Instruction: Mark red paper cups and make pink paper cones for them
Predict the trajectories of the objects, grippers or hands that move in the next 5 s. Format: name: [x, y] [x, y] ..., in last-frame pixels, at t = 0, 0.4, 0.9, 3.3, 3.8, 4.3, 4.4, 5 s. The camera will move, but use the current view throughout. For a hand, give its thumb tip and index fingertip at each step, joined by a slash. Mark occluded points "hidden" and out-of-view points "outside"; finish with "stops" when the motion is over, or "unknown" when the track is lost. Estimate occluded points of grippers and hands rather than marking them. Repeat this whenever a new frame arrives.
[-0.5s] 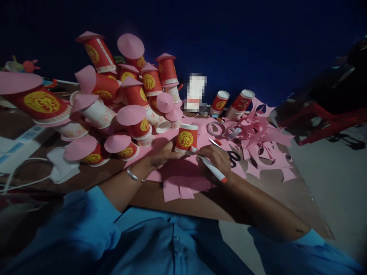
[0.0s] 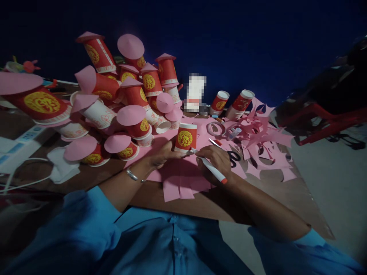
red paper cup with gold emblem: [186, 138] [186, 138] [185, 138] [185, 131] [185, 133] [185, 131] [183, 131] [185, 134]
white marker with red end: [213, 169] [214, 168] [213, 169] [216, 165] [214, 167] [253, 142] [219, 158] [215, 165]
left hand: [187, 157]/[190, 136] [186, 156]/[191, 137] [187, 156]/[190, 138] [182, 145]/[189, 137] [186, 150]/[188, 135] [184, 148]/[188, 135] [182, 147]/[185, 133] [187, 150]/[188, 137]
right hand: [197, 156]/[195, 157] [198, 155]/[195, 155] [198, 155]/[195, 157] [197, 154]/[195, 149] [194, 159]/[192, 155] [221, 141]/[217, 136] [208, 150]/[205, 145] [197, 155]/[195, 154]

